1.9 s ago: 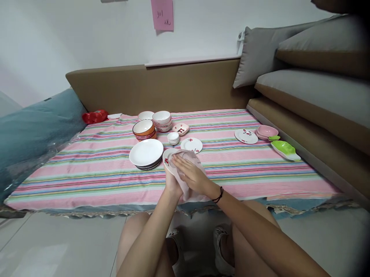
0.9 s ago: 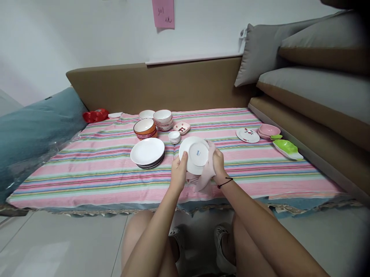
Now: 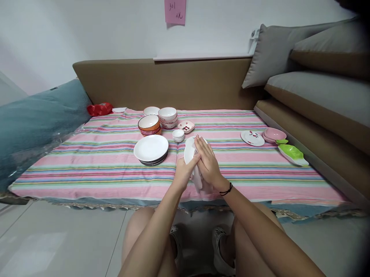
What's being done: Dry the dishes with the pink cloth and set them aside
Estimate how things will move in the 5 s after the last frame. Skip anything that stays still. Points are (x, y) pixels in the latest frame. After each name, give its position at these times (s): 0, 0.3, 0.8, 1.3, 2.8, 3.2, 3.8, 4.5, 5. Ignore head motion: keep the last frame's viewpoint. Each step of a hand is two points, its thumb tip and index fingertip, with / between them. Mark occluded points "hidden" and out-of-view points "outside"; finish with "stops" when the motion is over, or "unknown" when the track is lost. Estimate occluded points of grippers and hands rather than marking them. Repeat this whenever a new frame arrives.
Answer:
pink cloth: (199, 174) (200, 174) (197, 165) (189, 159) (212, 181) (189, 169) (194, 151) (188, 152) (197, 164)
white plate with red flowers: (193, 153) (192, 153) (184, 155) (184, 153) (201, 158) (193, 155) (182, 151) (181, 152) (193, 161)
left hand: (200, 154)/(200, 156) (199, 154)/(198, 156) (185, 152)/(188, 153) (174, 146)/(188, 141) (212, 166)/(198, 143) (189, 151)/(197, 145) (171, 146)/(189, 142) (170, 147)/(191, 142) (193, 153)/(207, 152)
right hand: (197, 155)/(194, 139) (199, 155)/(192, 141) (203, 152)/(198, 144) (183, 165)/(185, 144) (200, 160)/(193, 139) (185, 166)/(180, 149) (182, 169)/(175, 153) (189, 166)/(182, 151) (203, 153)/(201, 136)

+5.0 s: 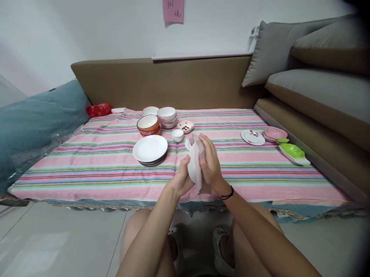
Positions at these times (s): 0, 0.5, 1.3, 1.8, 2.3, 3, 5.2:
pink cloth: (196, 165) (196, 176) (201, 171) (186, 154) (199, 166) (210, 166) hidden
white plate with red flowers: (192, 162) (194, 163) (197, 165) (178, 152) (188, 145) (196, 155) (187, 146)
left hand: (191, 154)/(206, 153) (197, 158)/(206, 158) (193, 155)/(206, 157) (167, 148)/(191, 144) (177, 145)/(192, 144) (190, 155)/(189, 167) (171, 144)/(176, 141)
right hand: (201, 154)/(199, 136) (190, 166)/(182, 150) (199, 153)/(191, 142) (184, 168)/(175, 159) (204, 153)/(195, 145) (212, 141)/(208, 147) unknown

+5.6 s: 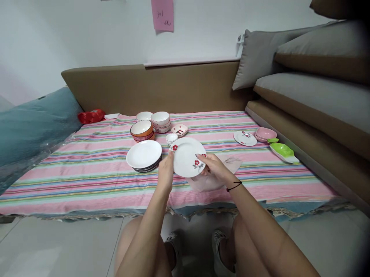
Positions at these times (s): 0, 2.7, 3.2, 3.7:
white plate with red flowers: (188, 157) (245, 136) stops
left hand: (171, 150)/(178, 151) (185, 173)/(184, 164) stops
right hand: (197, 154)/(199, 165) (250, 144)/(248, 147) (248, 141)/(248, 147) unknown

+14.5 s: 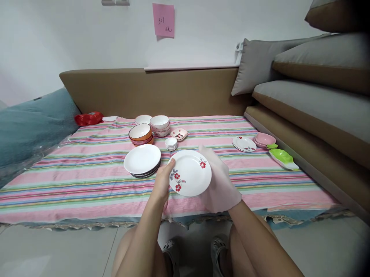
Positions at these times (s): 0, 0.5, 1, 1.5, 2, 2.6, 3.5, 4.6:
pink cloth: hidden (206, 182) (198, 182) (199, 184) (202, 189) (200, 190) (202, 188) (200, 182)
white plate with red flowers: (190, 172) (189, 173) (186, 171) (188, 181) (189, 186) (189, 186) (187, 174) (186, 177)
left hand: (177, 159)/(183, 161) (180, 160)/(184, 168) (176, 158)/(179, 170) (185, 164)/(184, 178) (189, 169)/(186, 182) (189, 166)/(186, 180) (178, 160)/(181, 171) (181, 162)/(180, 173)

